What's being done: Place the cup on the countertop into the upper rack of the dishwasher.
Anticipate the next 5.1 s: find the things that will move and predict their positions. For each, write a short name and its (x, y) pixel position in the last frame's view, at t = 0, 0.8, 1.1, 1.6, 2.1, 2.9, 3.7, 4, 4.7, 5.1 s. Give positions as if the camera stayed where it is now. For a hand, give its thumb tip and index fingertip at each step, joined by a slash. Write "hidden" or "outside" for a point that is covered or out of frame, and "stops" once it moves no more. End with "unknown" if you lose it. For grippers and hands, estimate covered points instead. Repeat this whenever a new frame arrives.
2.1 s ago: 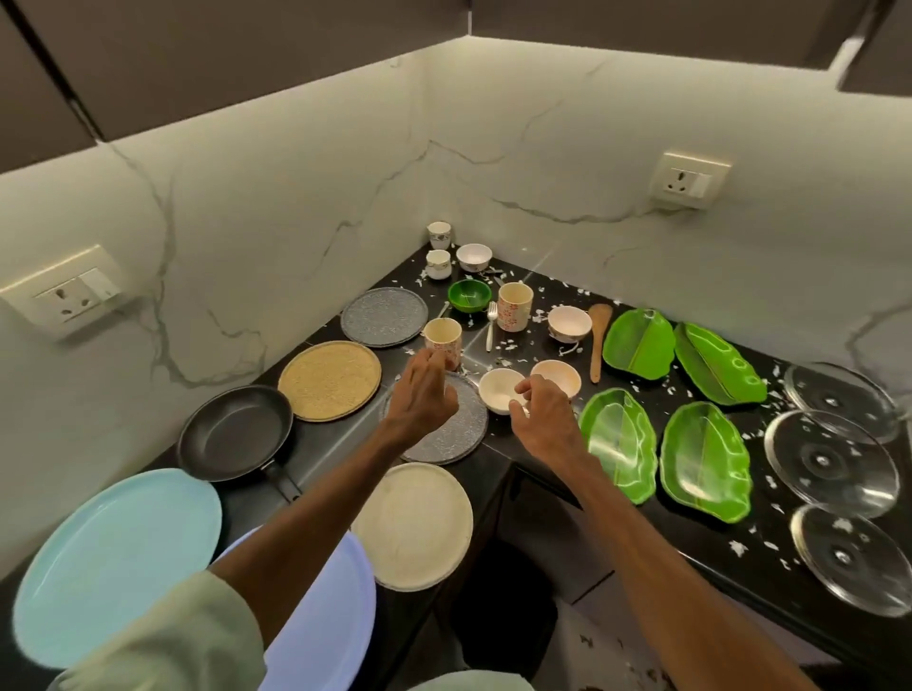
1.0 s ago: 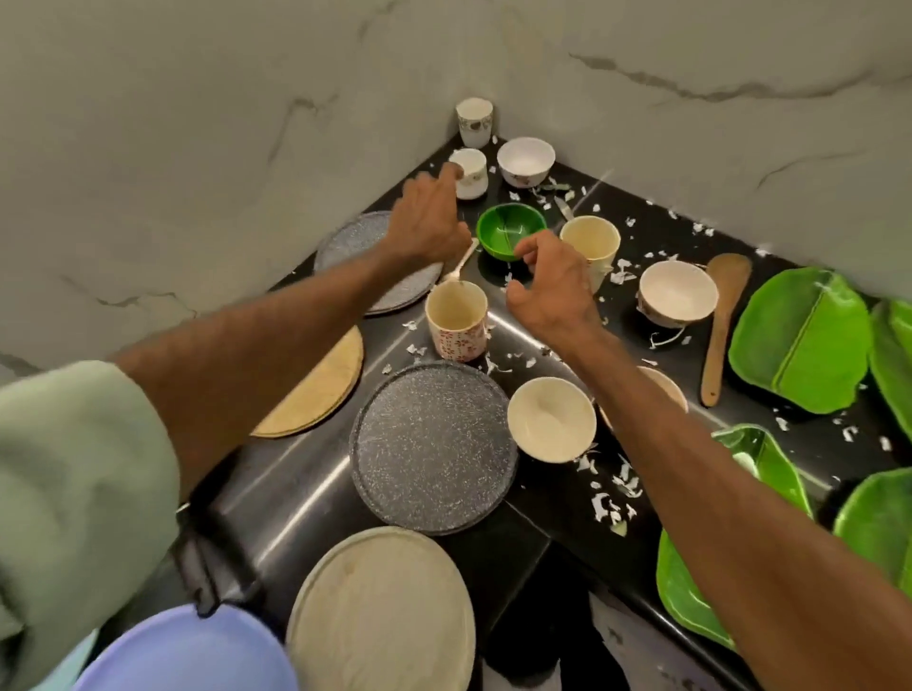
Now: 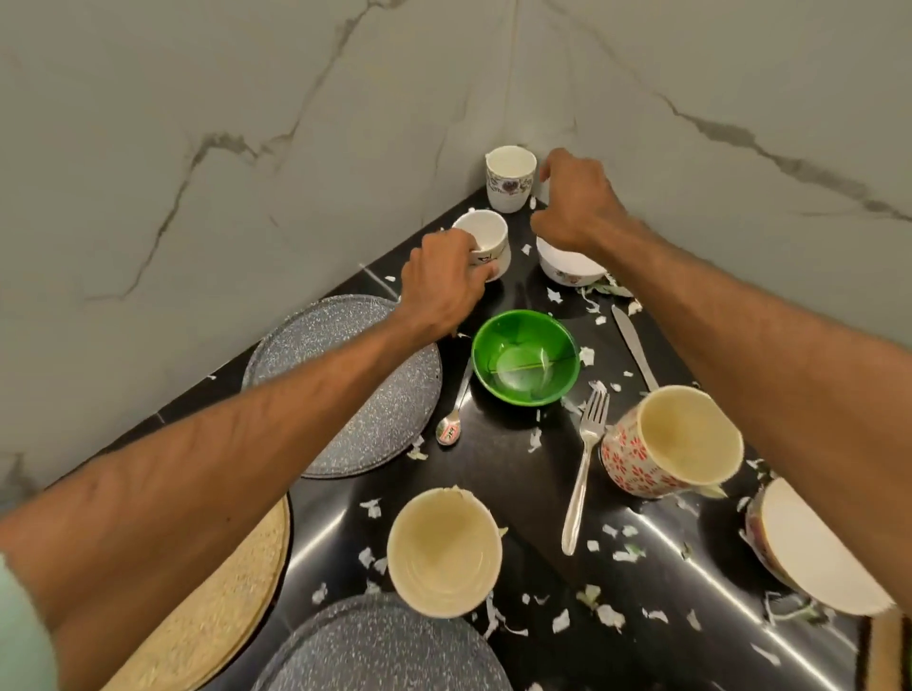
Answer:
small white cup with dark line pattern: (483, 242) (425, 269) (507, 497) hidden hidden hidden hidden hidden hidden hidden
small white cup with floral pattern: (510, 178) (554, 202) (842, 526) hidden hidden hidden hidden hidden hidden hidden
left hand: (496, 263)/(468, 251) (446, 249)/(415, 280) (517, 550)/(507, 453) unknown
right hand: (539, 219)/(550, 171) (523, 176)/(579, 217) (805, 501)/(809, 432) unknown

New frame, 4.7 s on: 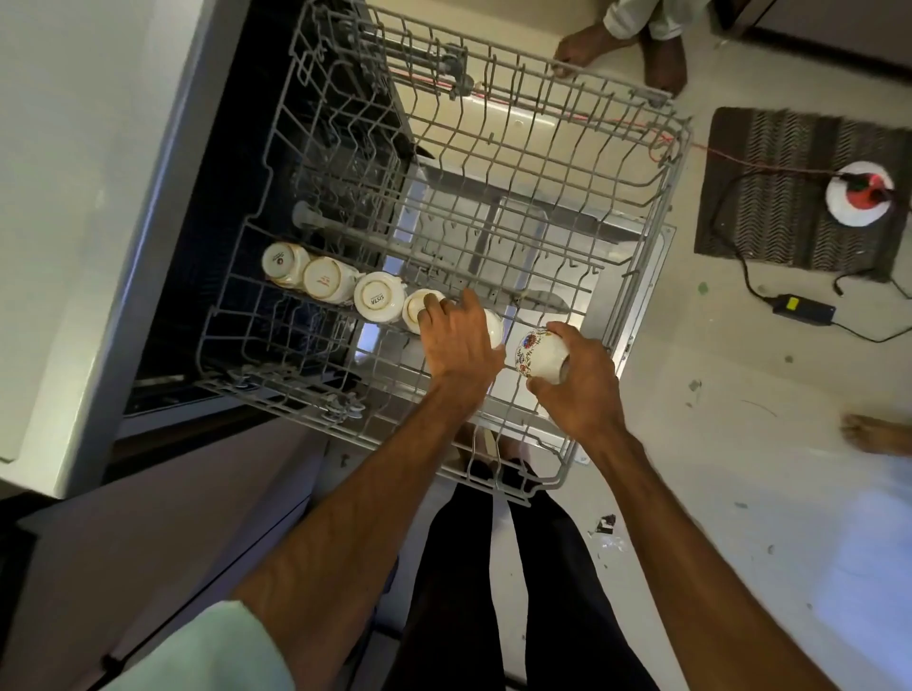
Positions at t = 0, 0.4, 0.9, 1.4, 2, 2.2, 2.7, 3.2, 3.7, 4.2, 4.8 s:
small white cup with dark line pattern: (490, 329) (487, 328) (484, 327) (472, 328) stops
small white cup with floral pattern: (543, 356) (527, 347) stops
left hand: (503, 346)/(460, 306) (492, 355)/(456, 309) (499, 351)/(454, 302) (495, 373)/(463, 308) (277, 538)/(276, 447) outside/(15, 680) outside outside outside outside outside
right hand: (531, 384)/(551, 328) (505, 365)/(559, 327) (495, 356)/(540, 326) (509, 372)/(548, 327) (375, 486)/(374, 427) (124, 642)/(139, 613) outside outside outside outside outside

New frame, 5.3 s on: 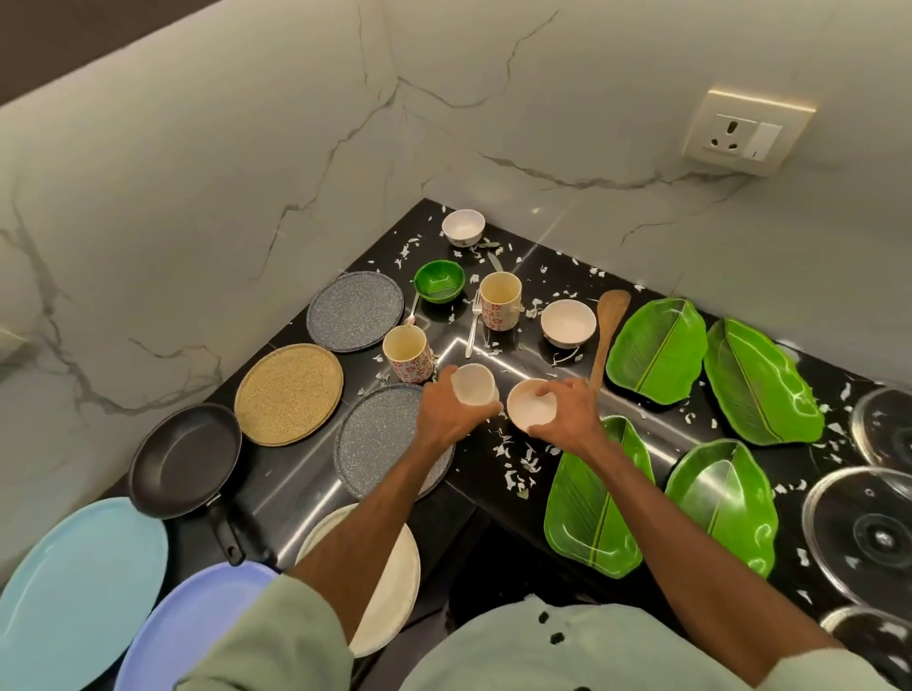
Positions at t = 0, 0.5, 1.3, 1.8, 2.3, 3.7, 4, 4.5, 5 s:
cream bowl with black pattern: (473, 386) (463, 377) (492, 440) outside outside outside outside outside outside
bowl with blue pattern: (532, 405) (529, 380) (602, 444) outside outside outside outside outside outside
left hand: (507, 407)/(458, 372) (488, 388)/(445, 369) (504, 442)/(498, 427) outside outside outside outside outside outside
right hand: (530, 435)/(541, 395) (523, 369)/(535, 385) (630, 434)/(588, 432) outside outside outside outside outside outside

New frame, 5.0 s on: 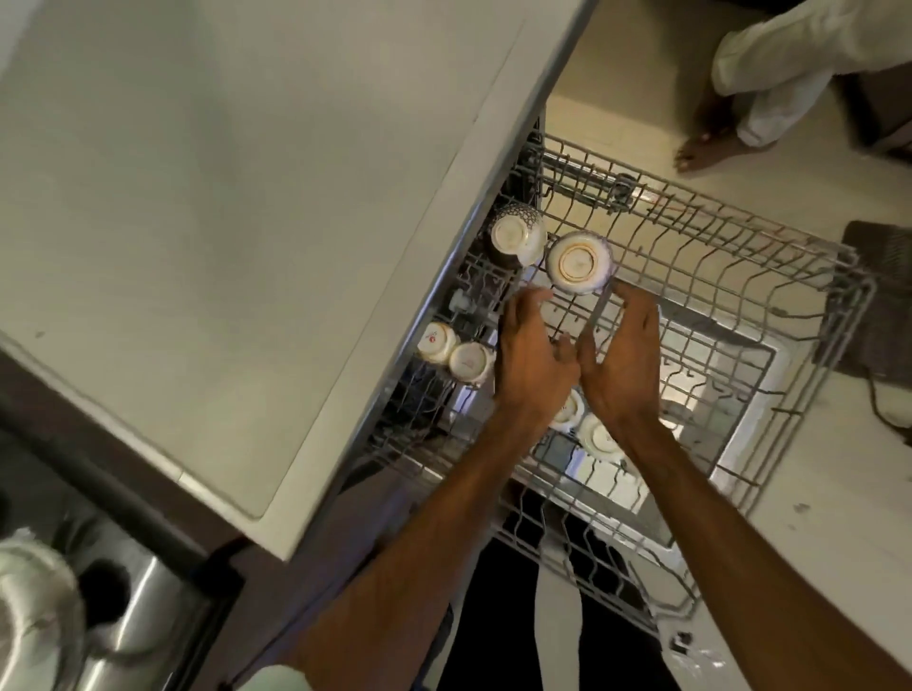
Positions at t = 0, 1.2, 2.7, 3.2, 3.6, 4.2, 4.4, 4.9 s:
left hand: (562, 339)/(549, 291) outside outside outside outside outside unknown
right hand: (590, 326)/(616, 288) outside outside outside outside outside outside unknown

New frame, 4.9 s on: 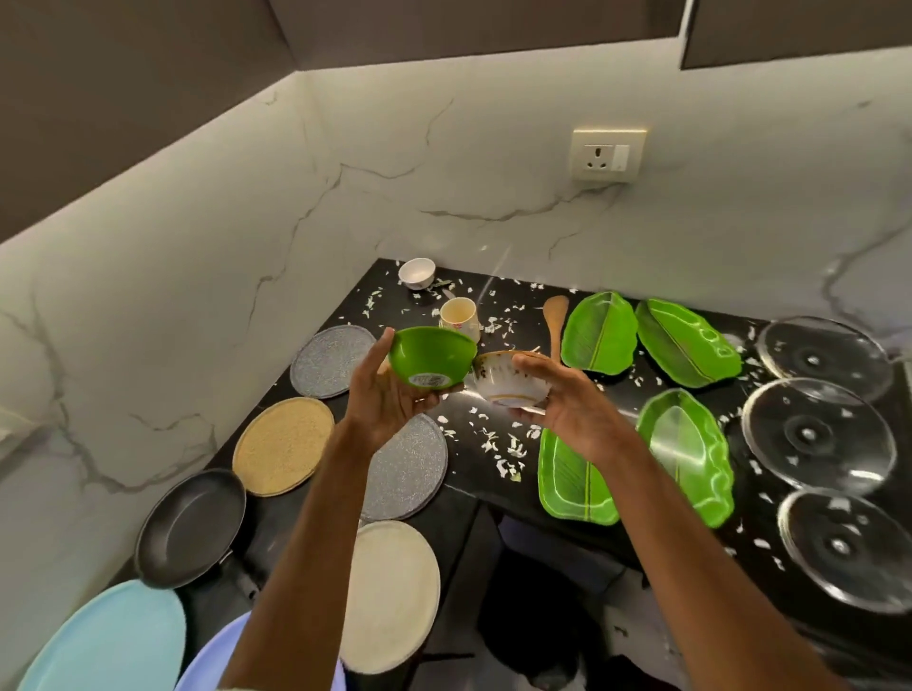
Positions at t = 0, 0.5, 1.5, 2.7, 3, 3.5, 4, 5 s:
white bowl with orange floral pattern: (507, 379) (578, 545) outside outside outside outside outside outside
small green bowl: (432, 358) (482, 444) outside outside outside outside outside outside
left hand: (399, 332)/(446, 351) (457, 430)/(521, 444) outside outside outside outside outside outside
right hand: (519, 365)/(508, 364) (585, 514)/(575, 493) outside outside outside outside outside outside

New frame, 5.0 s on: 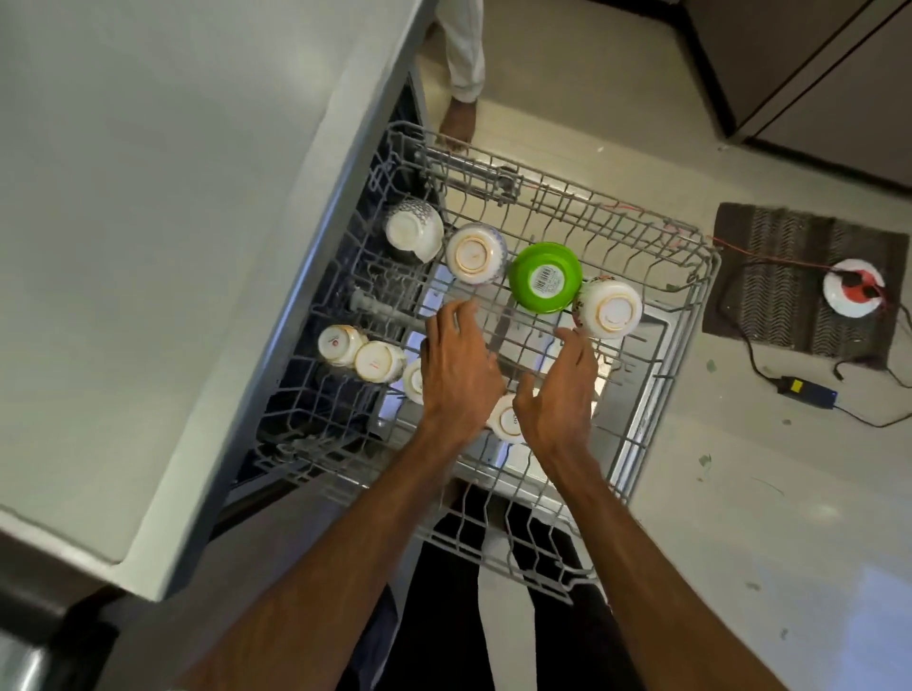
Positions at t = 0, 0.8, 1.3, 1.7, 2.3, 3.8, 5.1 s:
left hand: (491, 357)/(473, 307) outside unknown
right hand: (531, 380)/(558, 332) outside unknown

